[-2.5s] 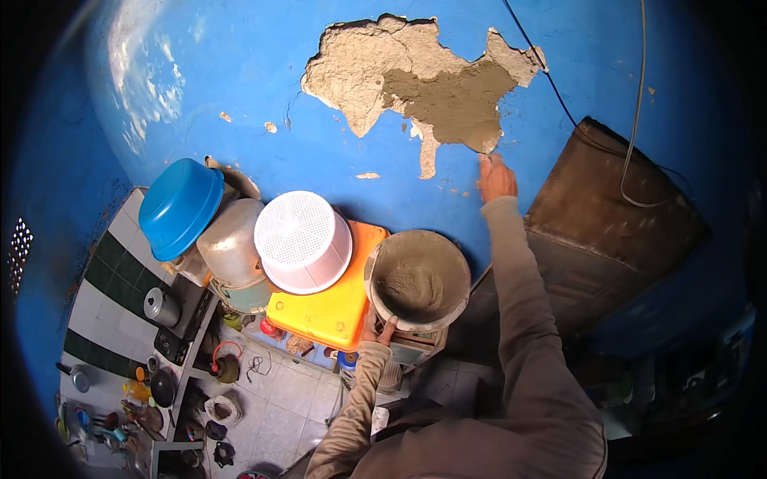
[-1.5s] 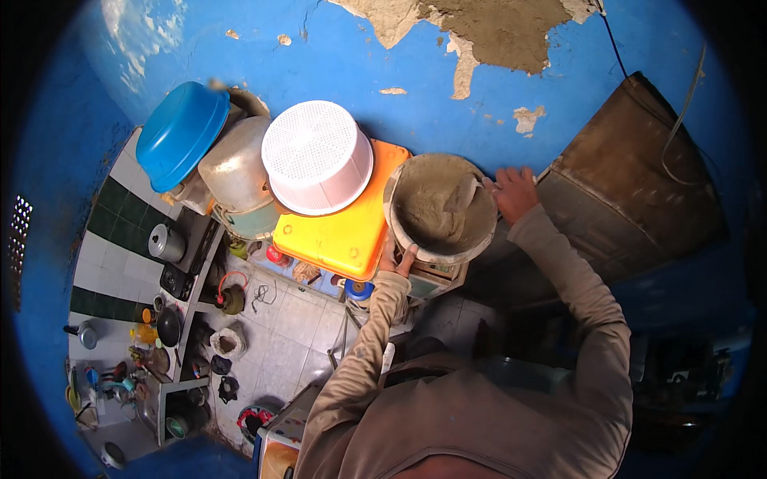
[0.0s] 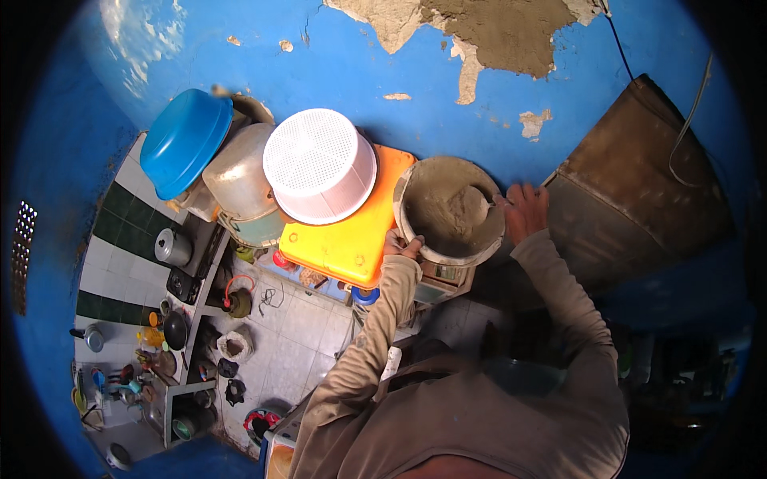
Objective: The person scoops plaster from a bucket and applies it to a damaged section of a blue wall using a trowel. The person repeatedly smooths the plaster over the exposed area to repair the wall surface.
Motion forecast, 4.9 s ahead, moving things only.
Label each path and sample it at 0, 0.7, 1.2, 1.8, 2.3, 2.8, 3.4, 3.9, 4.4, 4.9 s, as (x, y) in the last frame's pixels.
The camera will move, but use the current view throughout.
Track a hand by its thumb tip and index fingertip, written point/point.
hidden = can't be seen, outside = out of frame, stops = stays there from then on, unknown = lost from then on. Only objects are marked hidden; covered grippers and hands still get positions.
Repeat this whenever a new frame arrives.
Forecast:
metal plastering trowel: (472, 205) (466, 185) (461, 218) (452, 211) (461, 201) (484, 200) (521, 161) (529, 57) (582, 107) (465, 192)
grey plaster bucket: (449, 212) (452, 193) stops
left hand: (419, 237)/(408, 232) (418, 210)/(410, 206) (415, 216)/(409, 208) (416, 219)/(410, 210) (416, 220)/(409, 210) (411, 220)/(406, 208) (404, 260)/(393, 242) (391, 318)/(386, 306) (375, 342)/(372, 334) (417, 258)/(401, 232)
right hand: (505, 204)/(501, 198) (477, 173)/(484, 173) (486, 204)/(483, 205) (485, 223)/(480, 211) (491, 223)/(493, 210) (500, 225)/(504, 215) (543, 198)/(545, 183) (580, 108)/(555, 93) (606, 160)/(596, 153) (491, 187)/(488, 182)

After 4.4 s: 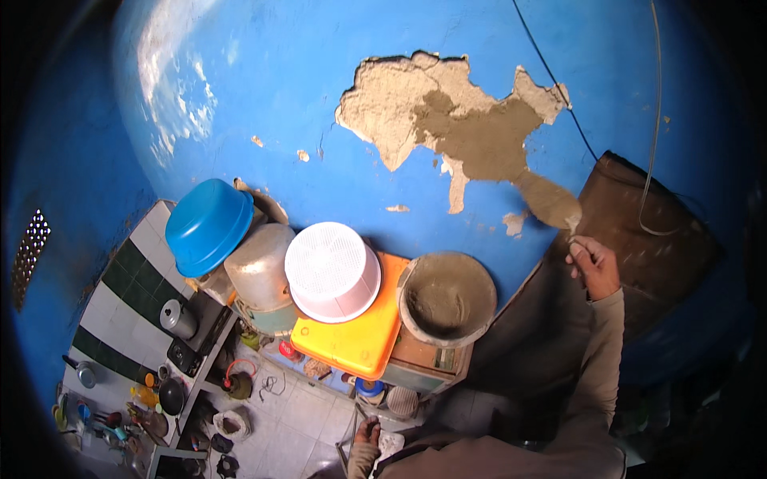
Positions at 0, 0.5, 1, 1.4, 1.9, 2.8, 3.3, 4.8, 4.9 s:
metal plastering trowel: (552, 204) (460, 291) (446, 307) (471, 296) (486, 290) (522, 136) (485, 273) (488, 179) (490, 177)
left hand: (378, 427)/(375, 420) (417, 351)/(403, 329) (416, 349)/(411, 325) (409, 352)/(410, 325) (409, 352)/(409, 325) (402, 396)/(398, 376) (418, 363)/(415, 338) (426, 357)/(421, 327) unknown
right hand: (575, 246)/(569, 241) (483, 285)/(481, 280) (472, 319)/(469, 309) (492, 319)/(495, 310) (500, 318)/(506, 308) (547, 193)/(540, 194) (518, 294)/(521, 288) (491, 211)/(488, 212) (492, 206)/(489, 207)

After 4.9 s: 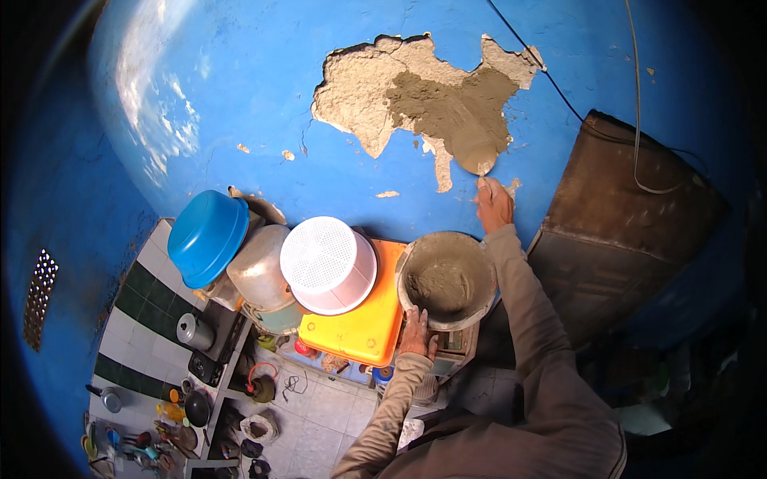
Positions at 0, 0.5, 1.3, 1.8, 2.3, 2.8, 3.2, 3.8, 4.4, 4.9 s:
metal plastering trowel: (473, 151) (468, 142) (453, 143) (441, 150) (435, 161) (452, 135) (471, 140) (469, 129) (477, 145) (495, 164)
right hand: (479, 180)/(477, 182) (475, 178)/(474, 180) (464, 178)/(460, 185) (457, 185)/(446, 192) (449, 193)/(440, 201) (455, 163)/(460, 163) (479, 169)/(480, 174) (474, 152)/(478, 155) (488, 175)/(490, 178) (512, 193)/(513, 197)

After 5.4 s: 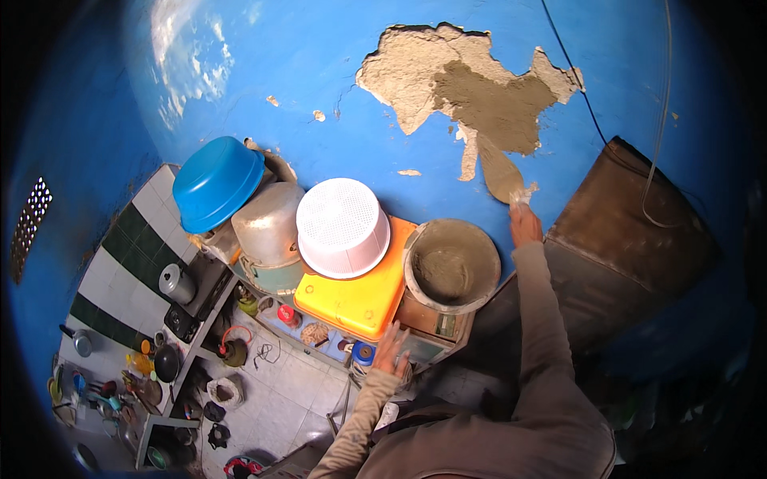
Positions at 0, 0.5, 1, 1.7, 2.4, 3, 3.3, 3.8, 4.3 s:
metal plastering trowel: (501, 175) (470, 256) (449, 273) (488, 263) (491, 142) (512, 132) (501, 122) (507, 140) (476, 145)
left hand: (407, 355)/(404, 331) (420, 330)/(421, 304) (425, 328)/(429, 303) (421, 330)/(426, 302) (404, 361)/(403, 340) (399, 367)/(403, 350) (400, 366)/(405, 350) (400, 369)/(403, 353) (397, 371)/(397, 356)
right hand: (513, 204)/(516, 208) (499, 252)/(494, 246) (477, 281)/(470, 271) (500, 287)/(503, 279) (518, 178)/(513, 177) (540, 147)/(546, 160) (529, 141)/(535, 150) (519, 166)/(520, 174) (487, 171)/(491, 176)

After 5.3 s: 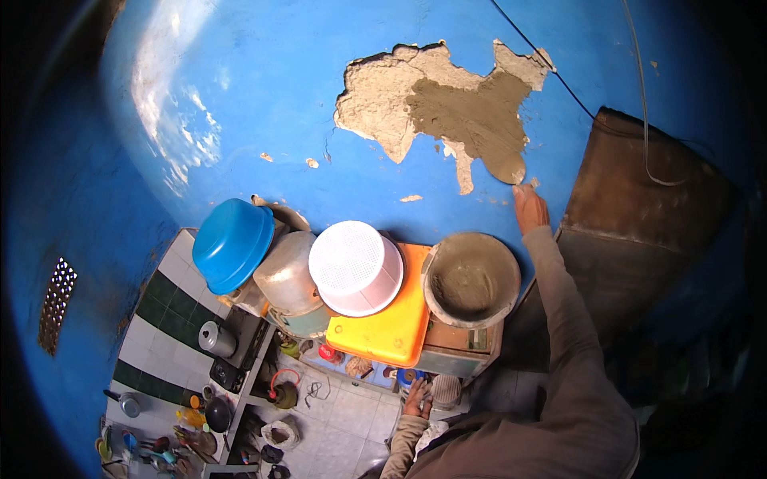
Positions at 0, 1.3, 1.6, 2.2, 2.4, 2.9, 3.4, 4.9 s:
metal plastering trowel: (505, 160) (515, 158) (473, 156) (543, 174) (502, 229) (484, 289) (470, 289) (522, 232)
left hand: (430, 398)/(431, 383) (427, 407)/(427, 393) (424, 406)/(425, 393) (430, 403)/(426, 388) (439, 376)/(433, 352) (452, 346)/(455, 318) stops
right hand: (513, 185)/(517, 189) (526, 185)/(530, 189) (491, 182)/(497, 182) (556, 204)/(558, 203) (534, 245)/(536, 238) (504, 275)/(500, 270) (502, 298)/(494, 286) (549, 256)/(550, 242)

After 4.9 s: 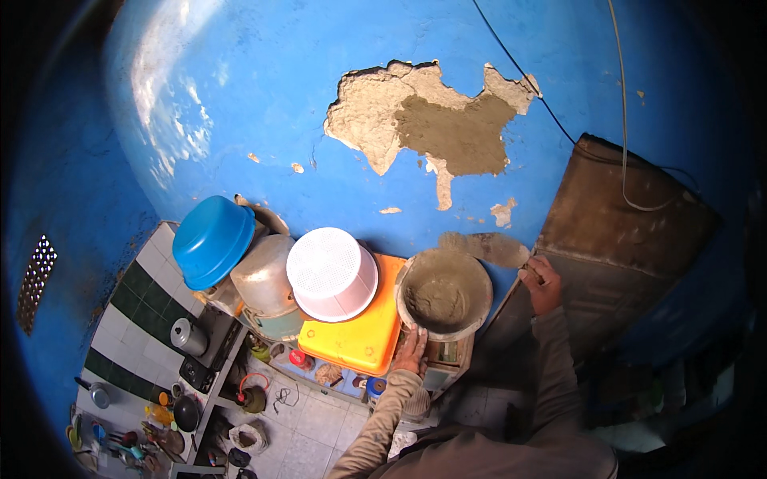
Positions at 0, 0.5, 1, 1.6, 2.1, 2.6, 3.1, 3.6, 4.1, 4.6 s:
metal plastering trowel: (497, 249) (470, 189) (519, 152) (463, 280) (445, 301) (450, 297) (475, 285) (498, 263) (520, 169) (508, 249)
right hand: (523, 274)/(525, 260) (509, 220)/(500, 205) (541, 191)/(535, 187) (495, 286)/(492, 279) (472, 298)/(465, 291) (480, 310)/(477, 297) (494, 309)/(497, 297) (521, 287)/(522, 271) (546, 203)/(536, 194) (535, 283)/(534, 273)

